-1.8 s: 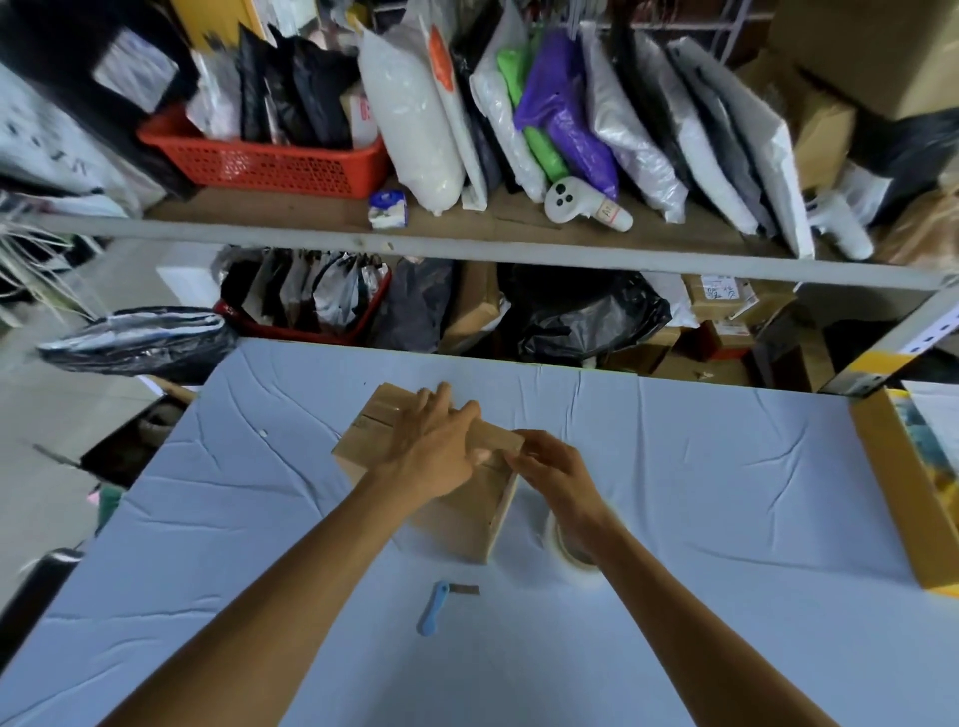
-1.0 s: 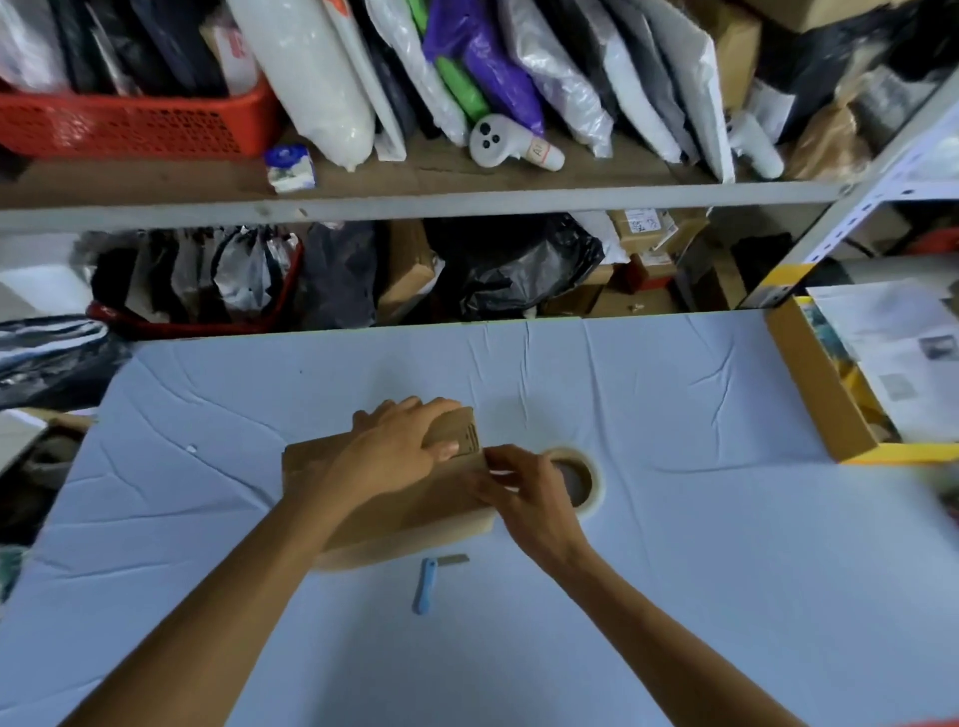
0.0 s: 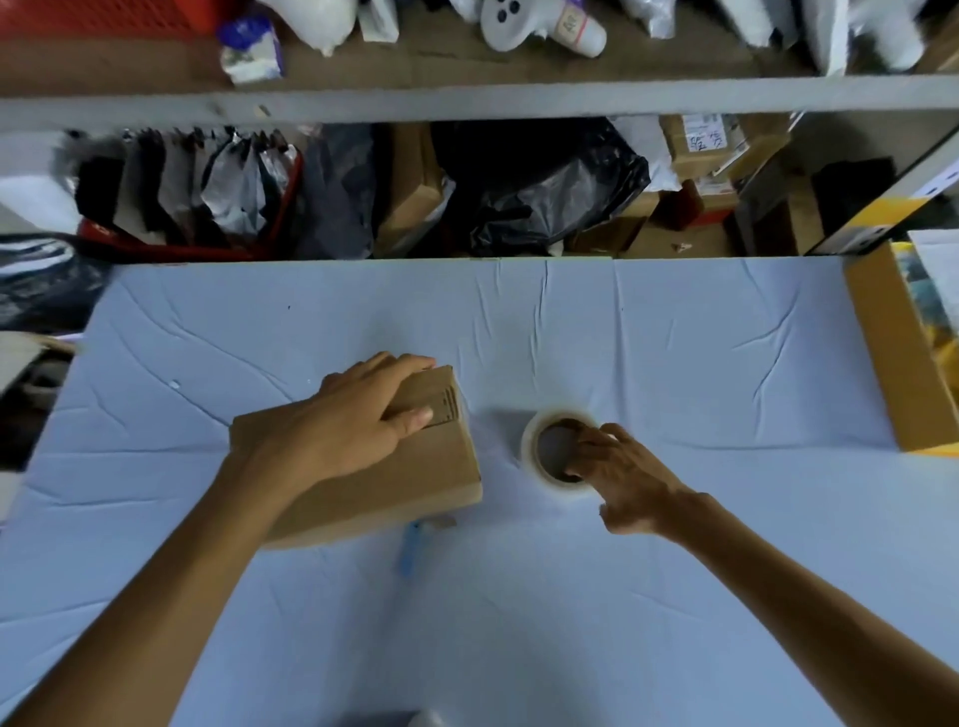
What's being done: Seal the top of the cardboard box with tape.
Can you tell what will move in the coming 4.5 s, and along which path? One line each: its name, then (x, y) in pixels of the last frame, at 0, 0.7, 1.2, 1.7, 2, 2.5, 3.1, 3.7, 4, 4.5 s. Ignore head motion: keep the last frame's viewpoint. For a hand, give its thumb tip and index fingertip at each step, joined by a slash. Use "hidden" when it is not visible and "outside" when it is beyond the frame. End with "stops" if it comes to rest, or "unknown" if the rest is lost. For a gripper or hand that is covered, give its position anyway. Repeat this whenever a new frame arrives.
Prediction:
roll of clear tape: (562, 450) (548, 380) (560, 345) (523, 361) (508, 356) (538, 404) (596, 451) (551, 534) (537, 594) (509, 614)
left hand: (430, 399)/(442, 355) (471, 375)/(484, 299) (513, 343)/(513, 312) (464, 285)/(470, 313) (436, 271)/(451, 309) (453, 311)/(441, 304) (476, 308)/(458, 297) (452, 328)/(437, 318) (450, 348)/(439, 335) (456, 354)/(448, 336)
right hand: (614, 515)/(574, 483) (604, 438)/(575, 420) (593, 418)/(577, 383) (541, 414)/(535, 347) (527, 390)/(517, 329) (530, 399)/(531, 403) (535, 392)/(579, 426) (546, 487)/(586, 524) (519, 499)/(581, 559) (499, 501)/(558, 563)

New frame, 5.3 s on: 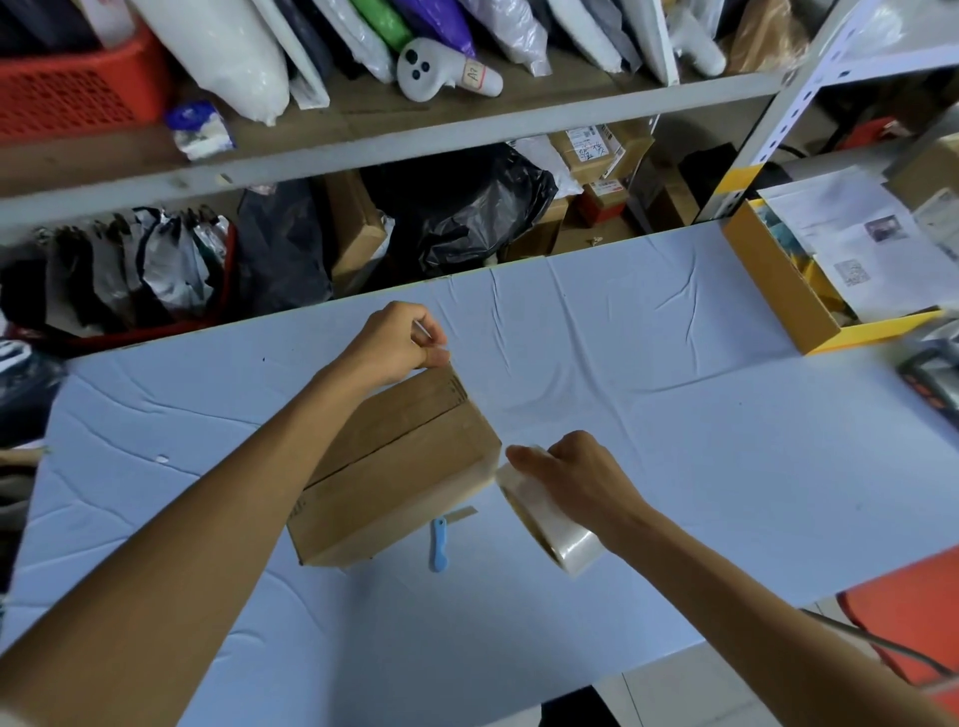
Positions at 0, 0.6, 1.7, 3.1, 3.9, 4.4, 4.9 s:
brown cardboard box: (390, 468) (387, 466) (388, 444) (371, 406) stops
roll of clear tape: (550, 514) (552, 514) (537, 471) (542, 477) (549, 492) (551, 486) (540, 495)
left hand: (447, 357)/(440, 342) (449, 358)/(454, 352) (489, 392)/(497, 389) (455, 395)/(470, 350) (455, 390)/(476, 362) (461, 392)/(484, 363) (463, 391)/(487, 367)
right hand: (514, 448)/(567, 469) (509, 456)/(568, 472) (501, 419)/(554, 442) (513, 459)/(502, 440) (529, 441)/(526, 452) (524, 441)/(514, 444) (517, 445)/(511, 449)

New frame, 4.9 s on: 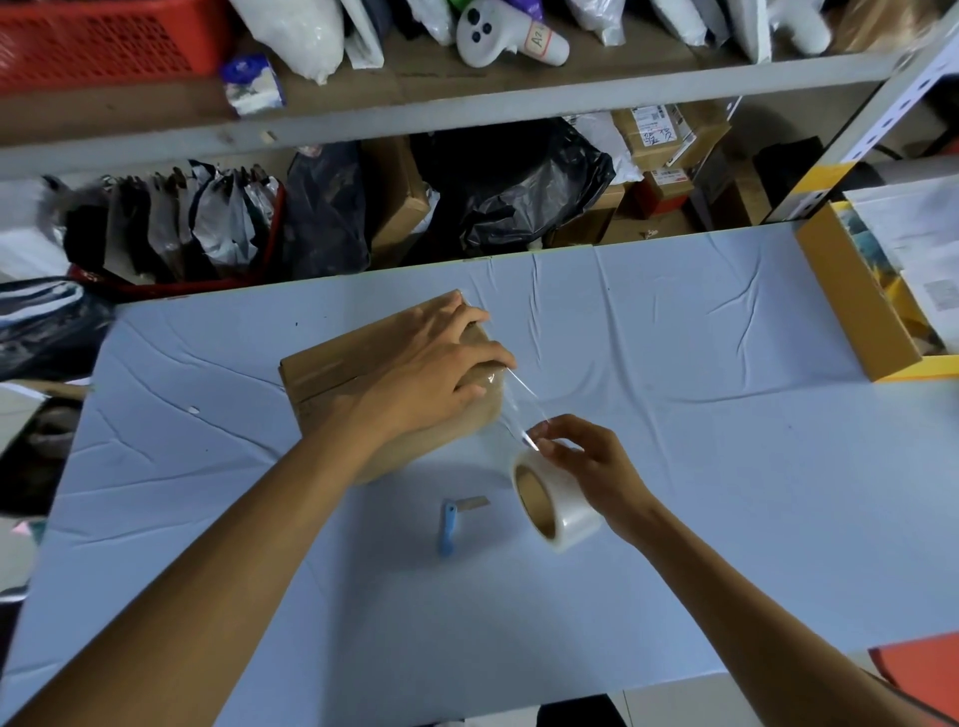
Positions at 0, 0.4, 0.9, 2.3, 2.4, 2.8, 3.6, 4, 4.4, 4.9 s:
roll of clear tape: (556, 498) (558, 492) (567, 491) (565, 498) (565, 495) (563, 495) (571, 486) (570, 488) (582, 493) (582, 496)
blue utility knife: (450, 525) (450, 525) (450, 525) (450, 525) (450, 525) (458, 510) (476, 397) (487, 395) (493, 400) (505, 405)
left hand: (487, 380)/(516, 358) (486, 384)/(514, 355) (488, 386)/(510, 336) (486, 387)/(512, 332) (486, 385)/(510, 335) (466, 522)/(454, 507) (494, 386)/(483, 398) (503, 384)/(491, 393) (509, 392)/(501, 396) (513, 401)/(505, 414)
right hand: (538, 443)/(531, 446) (540, 429)/(538, 438) (538, 428)/(545, 447) (536, 420)/(534, 439) (536, 420)/(536, 438) (534, 420)/(538, 437) (539, 408)/(543, 427) (540, 409)/(543, 432) (550, 412)/(546, 435) (546, 420)/(547, 440)

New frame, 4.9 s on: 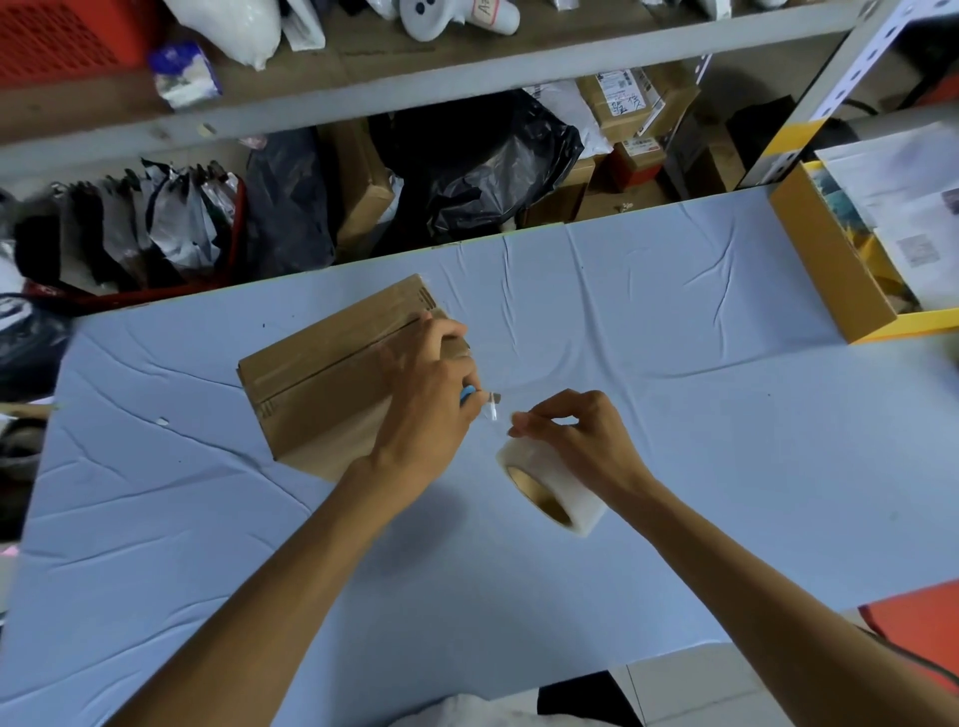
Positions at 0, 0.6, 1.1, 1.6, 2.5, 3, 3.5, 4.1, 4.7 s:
roll of clear tape: (551, 484) (587, 496) (574, 497) (571, 459) (550, 447) (563, 429) stops
blue utility knife: (470, 396) (464, 385) (463, 387) (458, 384) (470, 495) (454, 513) stops
left hand: (480, 391)/(472, 405) (487, 387)/(474, 392) (487, 389)/(471, 392) (480, 383)/(466, 389) (489, 499)/(477, 493) (499, 353)/(485, 334) (478, 362)/(462, 335) (465, 367)/(454, 338) (464, 363)/(446, 279)
right hand: (514, 408)/(516, 428) (551, 435)/(553, 440) (551, 441)/(561, 448) (551, 406)/(573, 358) (533, 395)/(517, 390) (501, 355)/(486, 371) (475, 373)/(484, 356) (489, 355)/(494, 355) (445, 351)/(443, 348)

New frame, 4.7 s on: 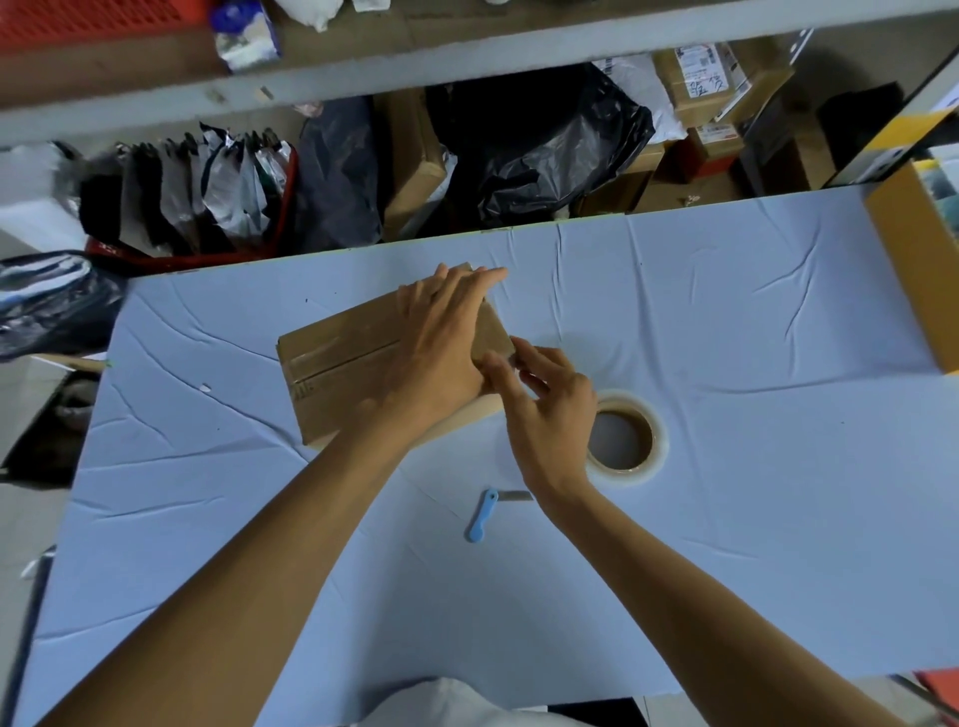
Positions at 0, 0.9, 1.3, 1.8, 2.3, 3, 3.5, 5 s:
brown cardboard box: (397, 360) (412, 360) (400, 377) (402, 372) (402, 394) (403, 399) stops
roll of clear tape: (622, 436) (622, 436) (622, 436) (622, 436) (622, 436) (617, 442) (612, 379) (609, 338)
left hand: (511, 362)/(500, 270) (404, 413)/(427, 283) (383, 325)/(348, 265) (426, 320)/(435, 244) (451, 355)/(485, 293) (484, 353)/(496, 300) (493, 316)/(502, 272) (545, 218)/(527, 227)
right hand: (494, 349)/(491, 345) (494, 339)/(495, 343) (438, 401)/(461, 386) (462, 358)/(502, 330) (487, 366)/(504, 350) (567, 458)/(597, 423) (583, 410)/(595, 386) (564, 297)/(601, 338)

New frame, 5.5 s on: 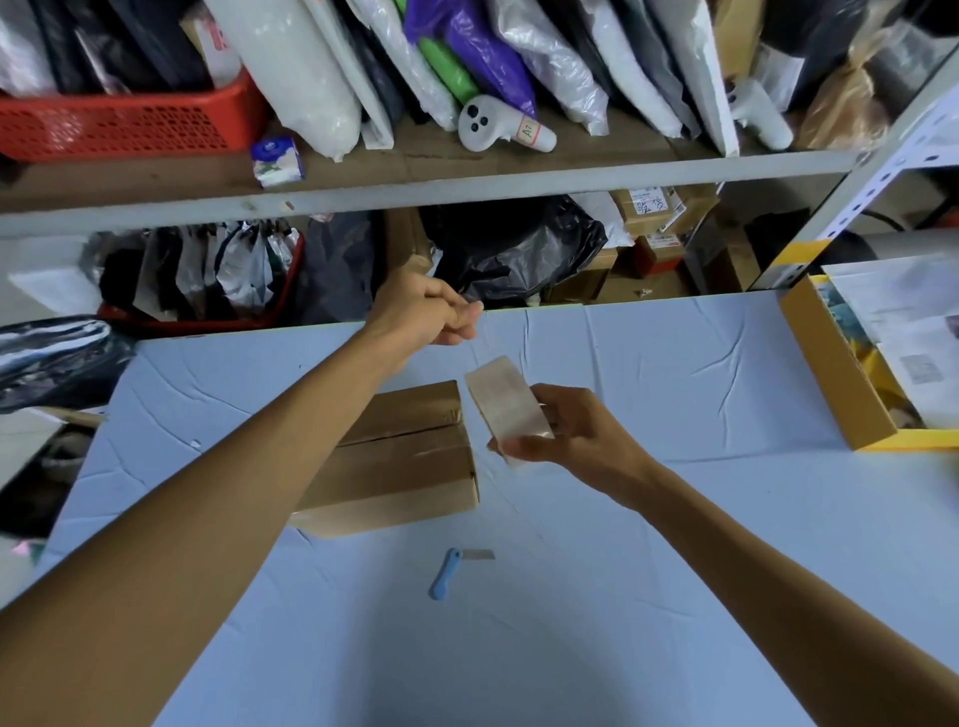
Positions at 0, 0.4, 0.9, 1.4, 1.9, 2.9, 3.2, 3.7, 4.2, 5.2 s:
brown cardboard box: (384, 460) (384, 460) (384, 460) (384, 460) (384, 460) (384, 460) (380, 462) (386, 464) (385, 466) (372, 441)
roll of clear tape: (509, 408) (539, 511) (511, 567) (504, 566) (503, 553) (499, 556) (498, 548) (506, 543) (508, 544) (503, 504)
left hand: (482, 309)/(471, 312) (465, 334)/(463, 336) (463, 346)/(456, 339) (467, 363)/(461, 360) (465, 365)/(456, 364) (461, 367)/(467, 362) (460, 400)/(472, 402) (461, 410)/(478, 397) (458, 409)/(477, 403) (434, 455)/(460, 380)
right hand: (501, 439)/(501, 414) (507, 456)/(525, 507) (498, 484)/(524, 533) (473, 483)/(500, 512) (471, 482)/(496, 508) (468, 488)/(492, 517) (466, 480)/(490, 509) (479, 498)/(484, 526) (466, 493)/(493, 516) (463, 444)/(520, 473)

